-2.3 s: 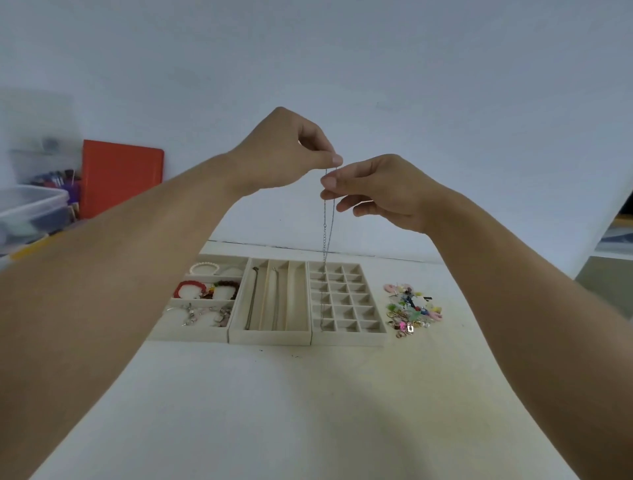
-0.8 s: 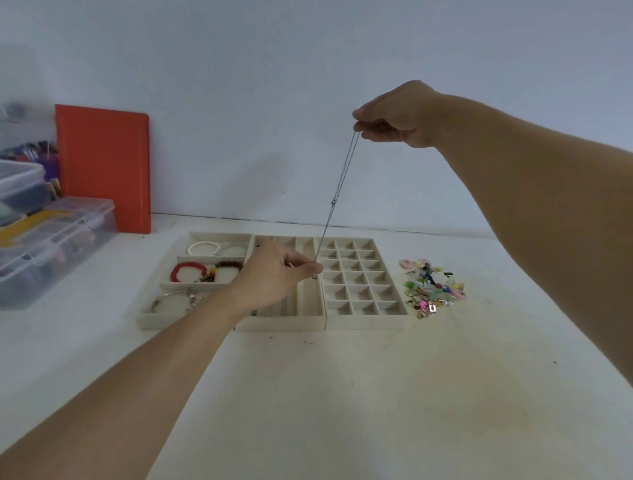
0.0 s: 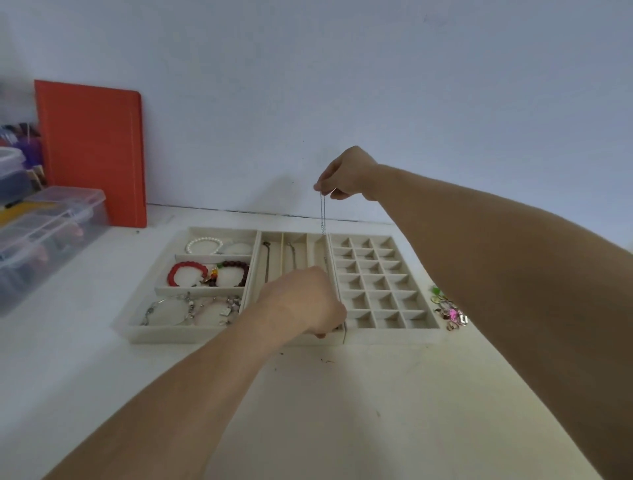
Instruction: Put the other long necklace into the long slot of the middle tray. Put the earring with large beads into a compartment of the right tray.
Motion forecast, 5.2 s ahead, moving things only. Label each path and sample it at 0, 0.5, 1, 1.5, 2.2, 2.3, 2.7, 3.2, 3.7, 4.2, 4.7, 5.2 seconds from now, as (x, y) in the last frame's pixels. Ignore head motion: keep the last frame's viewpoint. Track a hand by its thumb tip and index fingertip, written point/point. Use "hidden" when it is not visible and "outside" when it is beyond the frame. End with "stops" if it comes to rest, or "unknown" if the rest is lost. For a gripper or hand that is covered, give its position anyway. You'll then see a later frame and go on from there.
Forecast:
long thin silver necklace: (324, 242) (318, 250) (316, 259) (316, 260) (316, 262) (317, 262) (317, 262) (323, 281) stops
left hand: (325, 313)/(322, 325) (314, 310)/(316, 310) (315, 317)/(317, 320) (313, 321)/(317, 322) (313, 321)/(317, 324) (313, 320)/(318, 323) (312, 319)/(318, 319) (312, 312)/(314, 322) (310, 263)/(306, 270) (441, 276)/(445, 273) (457, 303)/(467, 306) (453, 295)/(464, 300)
right hand: (315, 191)/(321, 190) (319, 214)/(315, 209) (316, 222)/(316, 219) (315, 243)/(318, 233) (317, 243)/(326, 229) (317, 244)/(327, 230) (325, 239)/(327, 232) (328, 232)/(333, 224) (423, 218)/(436, 222) (464, 280)/(462, 281) (484, 301)/(473, 299) (491, 278)/(485, 277)

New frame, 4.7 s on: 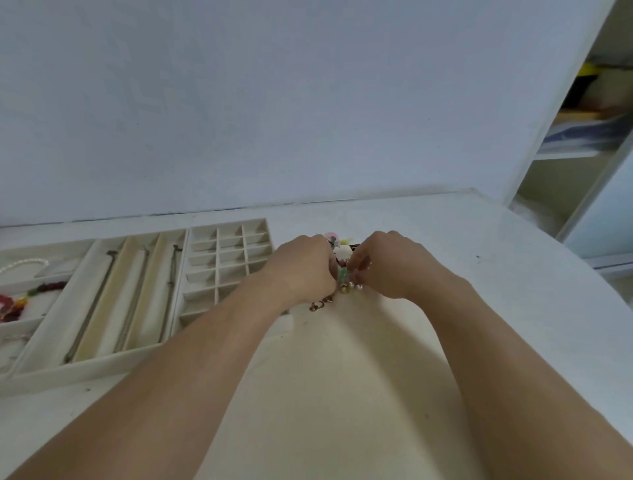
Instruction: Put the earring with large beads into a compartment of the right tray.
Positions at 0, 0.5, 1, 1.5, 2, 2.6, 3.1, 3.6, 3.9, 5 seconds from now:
flower earring with large red and blue beads: hidden (350, 264) (339, 262) (334, 240) (304, 230) (201, 236) (175, 232) (177, 232) (184, 236) (188, 255)
flower earring with large red and blue beads: hidden hidden hidden (336, 264) (340, 260) (346, 243) (241, 198) (218, 225) (213, 230) (223, 245)
beige tray with long slots: (133, 299) (133, 299) (133, 299) (133, 299) (133, 299) (133, 299) (133, 299) (133, 299) (135, 301) (134, 319)
beige tray with small square compartments: (229, 273) (229, 273) (229, 273) (229, 273) (229, 273) (229, 273) (229, 273) (229, 273) (236, 280) (244, 299)
left hand: (325, 279)/(337, 280) (321, 272)/(330, 274) (322, 261)/(329, 259) (343, 242)/(336, 243) (307, 221)/(306, 218) (209, 224)/(209, 230) (178, 223)/(182, 229) (174, 223)/(182, 227) (180, 229)/(187, 232) (183, 246)/(192, 246)
right hand: (357, 271)/(346, 271) (358, 245)/(355, 245) (348, 257)/(345, 252) (337, 232)/(334, 232) (337, 260)/(339, 256) (342, 241)/(349, 238) (236, 195)/(228, 189) (217, 223)/(219, 215) (208, 227)/(209, 225) (219, 247)/(218, 243)

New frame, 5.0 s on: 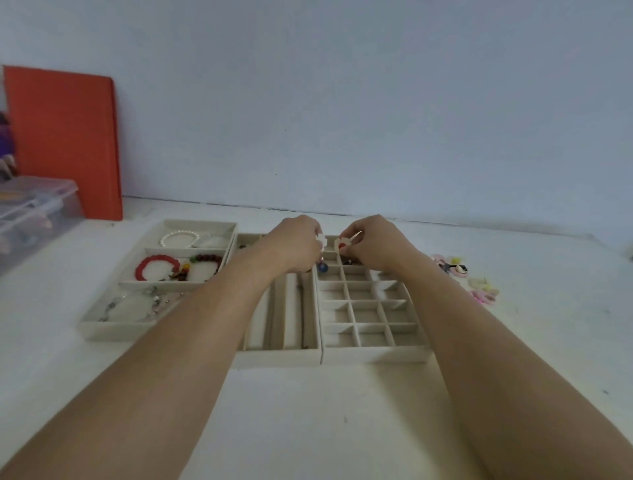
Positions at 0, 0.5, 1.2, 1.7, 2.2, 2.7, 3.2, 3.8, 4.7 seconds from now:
flower earring with large red and blue beads: (321, 252) (240, 250) (228, 263) (218, 258) (220, 230) (232, 249) (237, 268) (255, 255) (304, 262)
flower earring with large red and blue beads: (343, 248) (331, 255) (328, 257) (329, 253) (310, 219) (250, 228) (260, 244) (278, 236) (322, 241)
beige tray with long slots: (274, 300) (256, 310) stops
beige tray with small square compartments: (366, 303) (353, 309) stops
left hand: (316, 243)/(321, 244) (238, 232)/(239, 234) (219, 254)/(217, 259) (206, 253)/(212, 256) (216, 227)/(215, 226) (228, 242)/(218, 237) (183, 298)/(189, 288) (210, 270)/(206, 280) (195, 285)/(197, 300)
right hand: (342, 250)/(341, 246) (328, 256)/(338, 256) (328, 256)/(337, 260) (328, 258)/(338, 260) (300, 218)/(302, 218) (221, 233)/(228, 241) (233, 247)/(242, 257) (254, 237)/(266, 247) (307, 248)/(324, 257)

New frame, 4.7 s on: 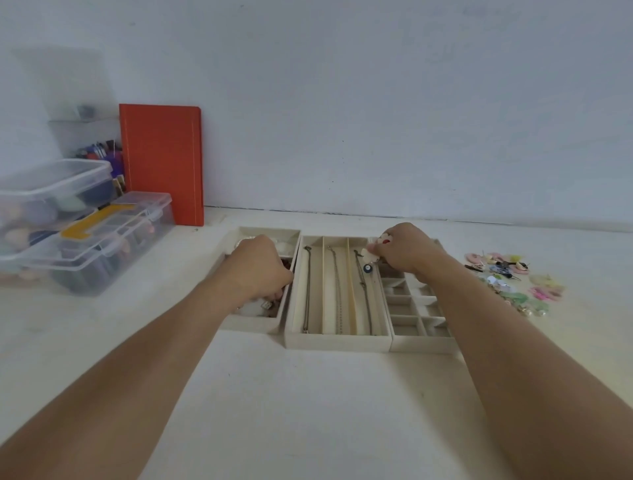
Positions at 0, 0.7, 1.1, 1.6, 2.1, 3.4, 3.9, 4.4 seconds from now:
flower earring with large red and blue beads: (369, 258) (369, 268) (367, 268) (365, 271) (362, 275) (386, 240) (365, 229) (362, 224)
flower earring with large red and blue beads: (385, 240) (383, 244) (382, 245) (377, 246) (373, 248) (405, 223) (400, 236) (384, 247)
beige tray of bracelets: (252, 279) (254, 291) (252, 290) (248, 293) (237, 300) (230, 303) stops
left hand: (278, 277)/(280, 290) (297, 280)/(290, 284) (302, 240)/(299, 218) (303, 244)/(305, 244) (299, 245)/(301, 245) (389, 222)/(395, 232) (366, 224)/(365, 218) (360, 209)/(360, 213)
right hand: (370, 247)/(388, 254) (369, 251)/(381, 260) (368, 251)/(382, 257) (362, 256)/(377, 260) (358, 258)/(372, 262) (390, 226)/(400, 237) (389, 219)/(388, 239) (379, 242)/(385, 248)

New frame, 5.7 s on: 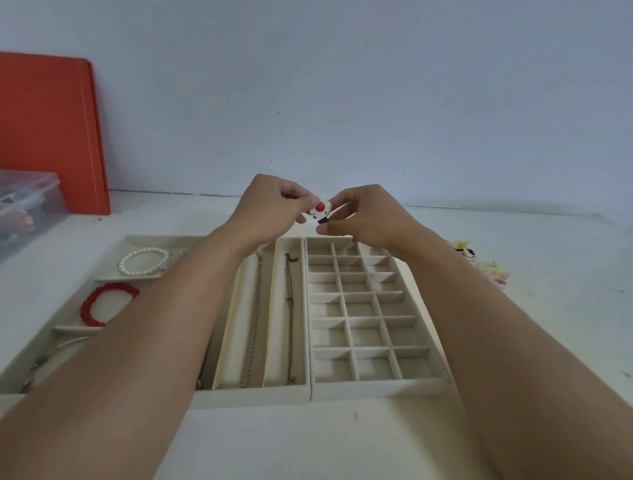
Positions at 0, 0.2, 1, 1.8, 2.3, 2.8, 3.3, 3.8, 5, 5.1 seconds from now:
flower earring with large red and blue beads: (306, 210) (309, 211) (309, 210) (307, 203) (307, 206) (306, 204) (318, 206) (318, 206) (318, 238) (316, 243)
flower earring with large red and blue beads: (320, 210) (323, 211) (321, 248) (319, 251) (319, 252) (326, 252) stops
left hand: (316, 199)/(318, 205) (317, 201)/(319, 207) (304, 201)/(304, 206) (306, 200)/(309, 204) (303, 198)/(311, 203) (304, 206)/(301, 196) (314, 210)/(306, 194) (309, 209)/(309, 194) (307, 227)/(312, 226) (308, 228)/(314, 228)
right hand: (317, 230)/(324, 217) (320, 229)/(332, 227) (329, 237)/(324, 242) (335, 243)/(323, 250) (322, 248)/(319, 250) (335, 232)/(331, 233) (317, 226)/(323, 198) (323, 223)/(327, 222) (325, 227)/(325, 235) (323, 232)/(323, 241)

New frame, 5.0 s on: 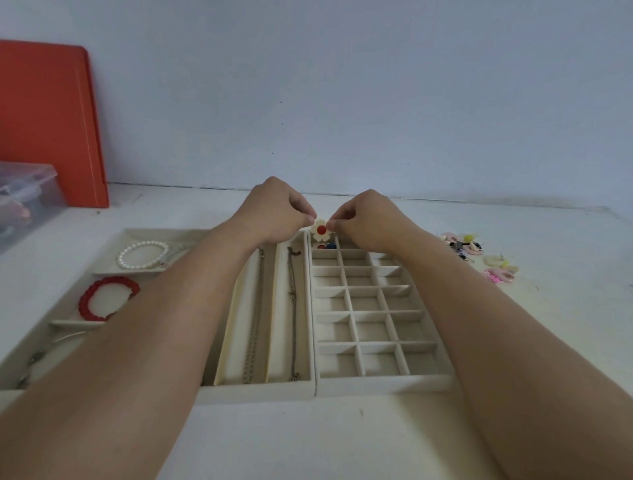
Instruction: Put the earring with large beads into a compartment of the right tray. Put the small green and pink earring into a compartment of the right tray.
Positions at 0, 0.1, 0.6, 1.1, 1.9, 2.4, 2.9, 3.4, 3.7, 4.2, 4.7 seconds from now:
flower earring with large red and blue beads: (321, 232) (319, 236) (320, 240) (320, 240) (322, 242) (322, 243) (325, 242) stops
small green and pink earring: hidden hidden hidden hidden hidden hidden (466, 282) (466, 282) (469, 277) (482, 238) (464, 230)
left hand: (310, 220)/(315, 219) (311, 221)/(317, 221) (316, 233)/(320, 234) (312, 237)/(320, 236) (308, 232)/(315, 230) (318, 236)/(315, 232) (353, 227)/(355, 229) (453, 264)/(458, 259) (453, 265)/(461, 258) (487, 235)/(480, 229) (476, 217)/(458, 217)
right hand: (329, 220)/(328, 229) (327, 225)/(327, 235) (321, 237)/(331, 232) (323, 238)/(324, 237) (330, 233)/(335, 233) (349, 216)/(347, 217) (448, 236)/(448, 236) (471, 280)/(469, 278) (473, 273)/(471, 272) (486, 237)/(486, 235) (490, 283)/(488, 283)

